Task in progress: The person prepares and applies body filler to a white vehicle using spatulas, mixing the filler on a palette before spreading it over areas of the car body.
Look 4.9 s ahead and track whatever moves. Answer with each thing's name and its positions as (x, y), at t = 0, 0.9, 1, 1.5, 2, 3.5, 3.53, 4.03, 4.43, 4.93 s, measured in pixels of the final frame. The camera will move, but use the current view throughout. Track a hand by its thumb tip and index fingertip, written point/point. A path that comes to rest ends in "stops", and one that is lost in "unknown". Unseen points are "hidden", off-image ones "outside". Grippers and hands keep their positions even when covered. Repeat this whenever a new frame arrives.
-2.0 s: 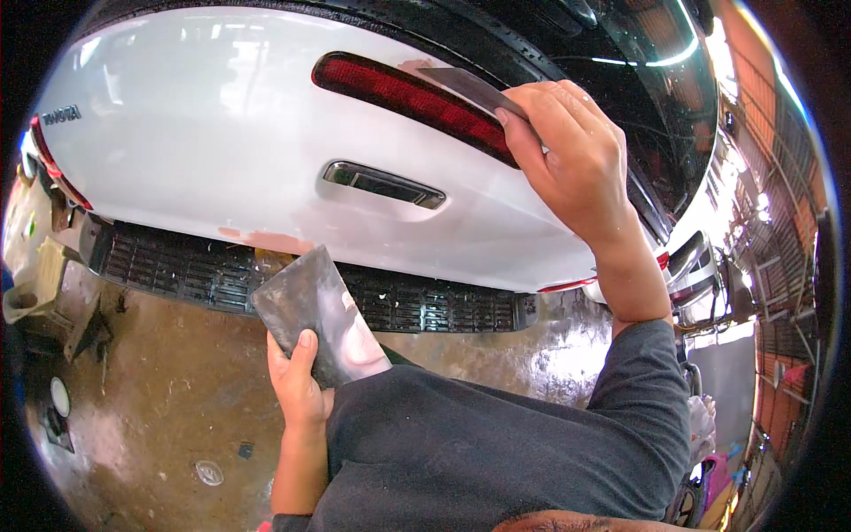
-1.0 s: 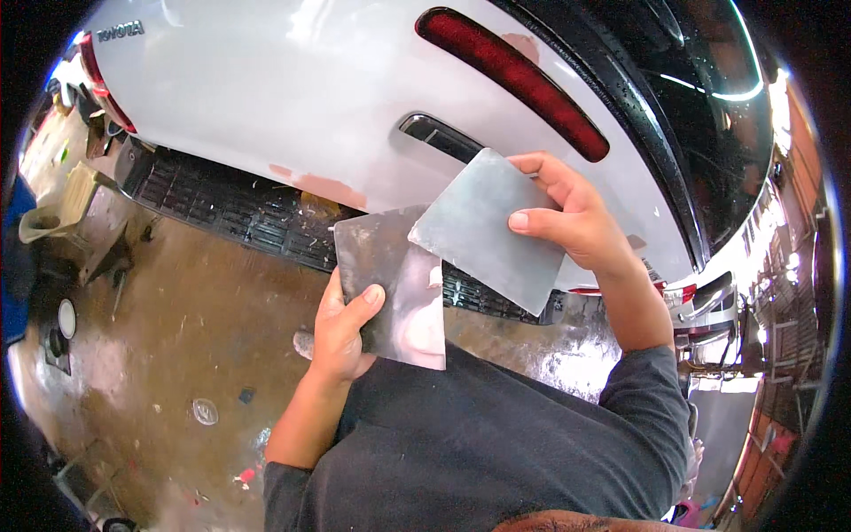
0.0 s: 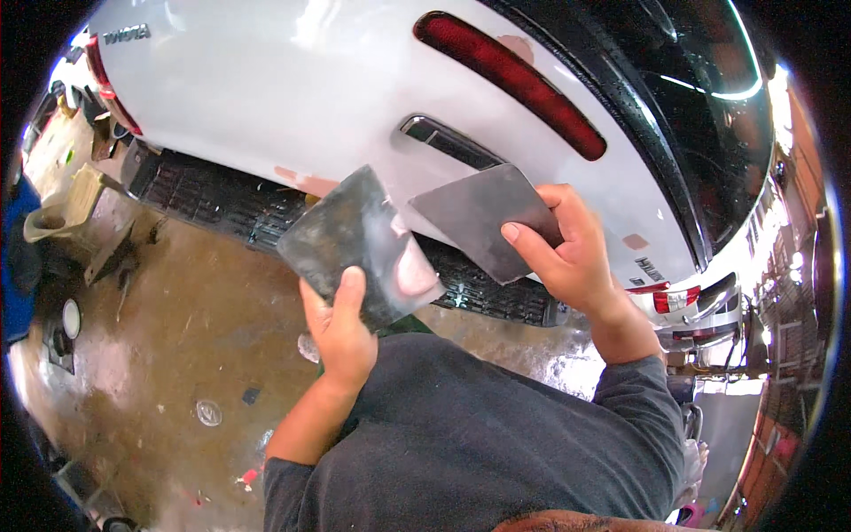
metal mixing plate with pink filler: (360, 247) (339, 257) stops
thin metal filler spreader: (489, 222) (574, 61) (573, 62) (573, 60) (571, 62) (585, 64) (587, 66) (579, 61) (575, 54) (582, 61)
left hand: (352, 274)/(329, 238) (325, 278)/(308, 253) (323, 277)/(309, 252) stops
right hand: (509, 232)/(519, 202) (599, 80)/(608, 64) (596, 80)/(606, 64) (593, 77)/(603, 61) (593, 78)/(600, 63) (606, 81)/(615, 66) (607, 82)/(616, 67) (601, 79)/(611, 63) (597, 72)/(607, 55) (605, 79)/(613, 63)

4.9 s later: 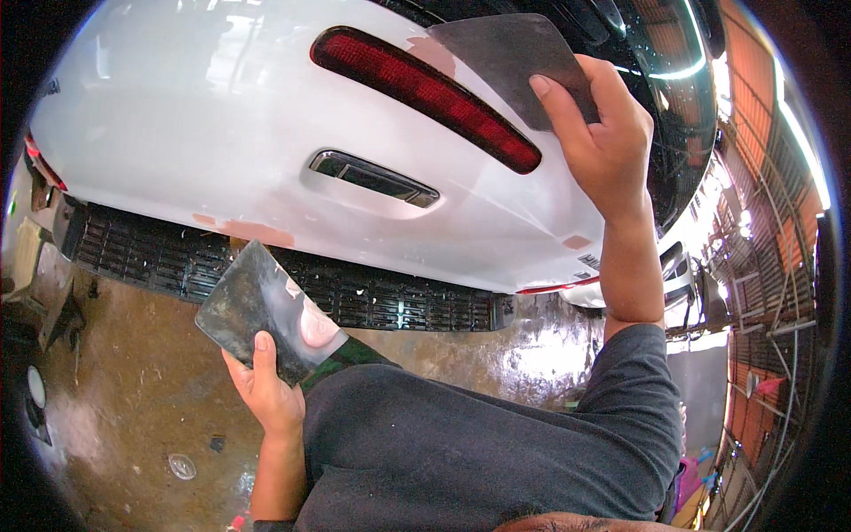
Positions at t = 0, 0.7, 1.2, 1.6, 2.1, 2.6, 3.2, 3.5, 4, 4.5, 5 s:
metal mixing plate with pink filler: (269, 313) (304, 327) (330, 337) (309, 357) (255, 385) (183, 314) (126, 263) (131, 273) (126, 268) (129, 265) (134, 263)
thin metal filler spreader: (513, 66) (582, 123) (424, 269) (409, 297) (289, 245) (217, 160) (190, 177) (200, 194) (191, 190) (195, 189) (203, 192)
right hand: (541, 85)/(551, 66) (593, 148)/(625, 135) (451, 260)/(436, 185) (428, 286)/(410, 230) (328, 271)/(314, 231) (272, 193)/(257, 168) (425, 158)/(445, 86) (394, 133)/(427, 65) (403, 124)/(444, 71) (382, 112)/(405, 56) (429, 141)/(456, 88)

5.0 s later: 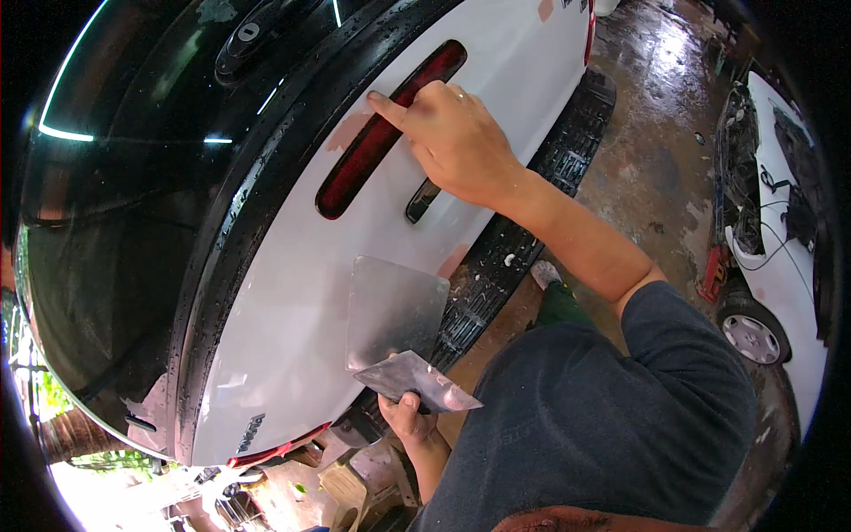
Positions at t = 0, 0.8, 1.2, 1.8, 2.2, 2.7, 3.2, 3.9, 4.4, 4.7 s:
metal mixing plate with pink filler: (416, 382) (418, 386) (418, 387) (420, 386) (422, 383) (458, 365) (538, 342) (712, 315) (693, 234) (673, 171)
thin metal filler spreader: (395, 310) (396, 314) (398, 312) (402, 310) (405, 307) (455, 279) (546, 259) (728, 249) (731, 204) (707, 196)
left hand: (407, 395)/(386, 363) (410, 399)/(390, 366) (410, 396)/(389, 367) (411, 394)/(390, 365) (414, 395)/(394, 361) (442, 371)/(438, 339) (527, 347)/(527, 316) (710, 317)/(700, 298) (693, 240)/(683, 226) (681, 188)/(668, 183)
right hand: (415, 135)/(372, 110) (383, 188)/(339, 165) (380, 189)/(344, 165) (409, 150)/(377, 123) (410, 140)/(370, 114) (529, 294)/(506, 254) (597, 308)/(573, 285) (729, 272)/(730, 259) (737, 225)/(729, 204) (713, 216)/(702, 202)

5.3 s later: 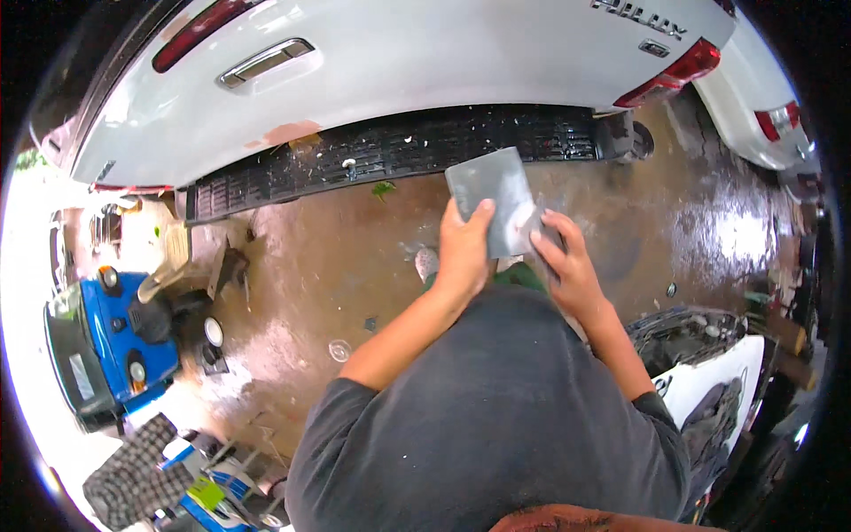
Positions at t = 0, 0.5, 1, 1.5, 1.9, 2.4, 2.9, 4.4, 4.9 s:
metal mixing plate with pink filler: (493, 202) (347, 235) (272, 337) (354, 342) (412, 337) (414, 331) (413, 325) (340, 297) (343, 303)
thin metal filler spreader: (544, 246) (441, 212) (362, 217) (229, 181) (280, 130) (285, 126) (280, 128) (312, 256) (302, 185)
left hand: (486, 200)/(485, 186) (360, 263)/(329, 246) (274, 356)/(263, 352) (352, 355)/(354, 356) (410, 350)/(419, 356) (416, 345)/(420, 350) (415, 340)/(421, 341) (344, 303)/(346, 301) (350, 311)/(353, 311)
right hand: (547, 262)/(533, 238) (465, 241)/(432, 239) (372, 166)/(340, 195) (250, 178)/(230, 185) (298, 117)/(304, 121) (299, 114)/(306, 116) (291, 115)/(299, 116) (332, 253)/(317, 263) (323, 177)/(317, 191)

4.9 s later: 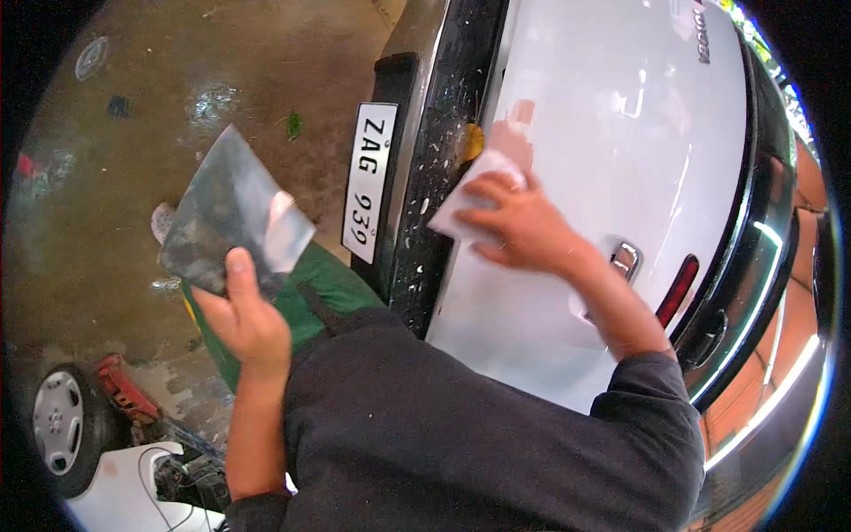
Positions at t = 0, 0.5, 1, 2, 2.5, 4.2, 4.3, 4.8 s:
metal mixing plate with pink filler: (237, 217) (198, 271) (197, 275) (196, 285) (200, 276) (238, 241) (223, 258) (205, 281)
thin metal filler spreader: (477, 197) (528, 136) (532, 135) (526, 128) (535, 138) (539, 179) (529, 168) (512, 161)
left hand: (232, 256)/(213, 234) (188, 293)/(173, 285) (188, 295)/(174, 286) (184, 304)/(174, 298) (192, 298)/(181, 289) (231, 278)/(209, 255) (218, 287)/(201, 268) (198, 306)/(181, 291)
right hand: (482, 248)/(460, 217) (539, 172)/(518, 156) (542, 169)/(524, 154) (534, 157)/(517, 145) (545, 173)/(526, 160) (535, 227)/(516, 205) (534, 210)/(515, 193) (520, 200)/(506, 191)

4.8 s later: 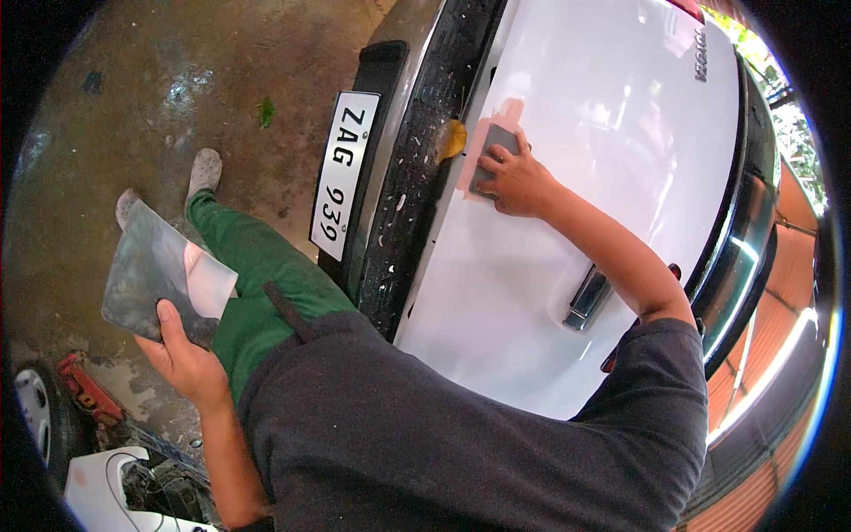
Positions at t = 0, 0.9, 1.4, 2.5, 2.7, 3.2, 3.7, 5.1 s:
metal mixing plate with pink filler: (166, 275) (162, 272) (167, 275) (166, 275) (149, 289) (56, 408) hidden (739, 414)
thin metal filler spreader: (495, 161) (497, 170) (532, 158) (539, 163) (598, 155) (338, 368) (380, 356) (572, 247)
left hand: (157, 304)/(140, 286) (153, 304)/(141, 288) (159, 301)/(144, 284) (159, 302)/(146, 283) (134, 321)/(123, 293) unknown
right hand: (500, 200)/(487, 190) (504, 210)/(490, 198) (538, 198)/(518, 184) (535, 204)/(525, 182) (602, 232)/(577, 146) (387, 408)/(338, 319) (346, 393)/(323, 419) (622, 280)/(588, 184)

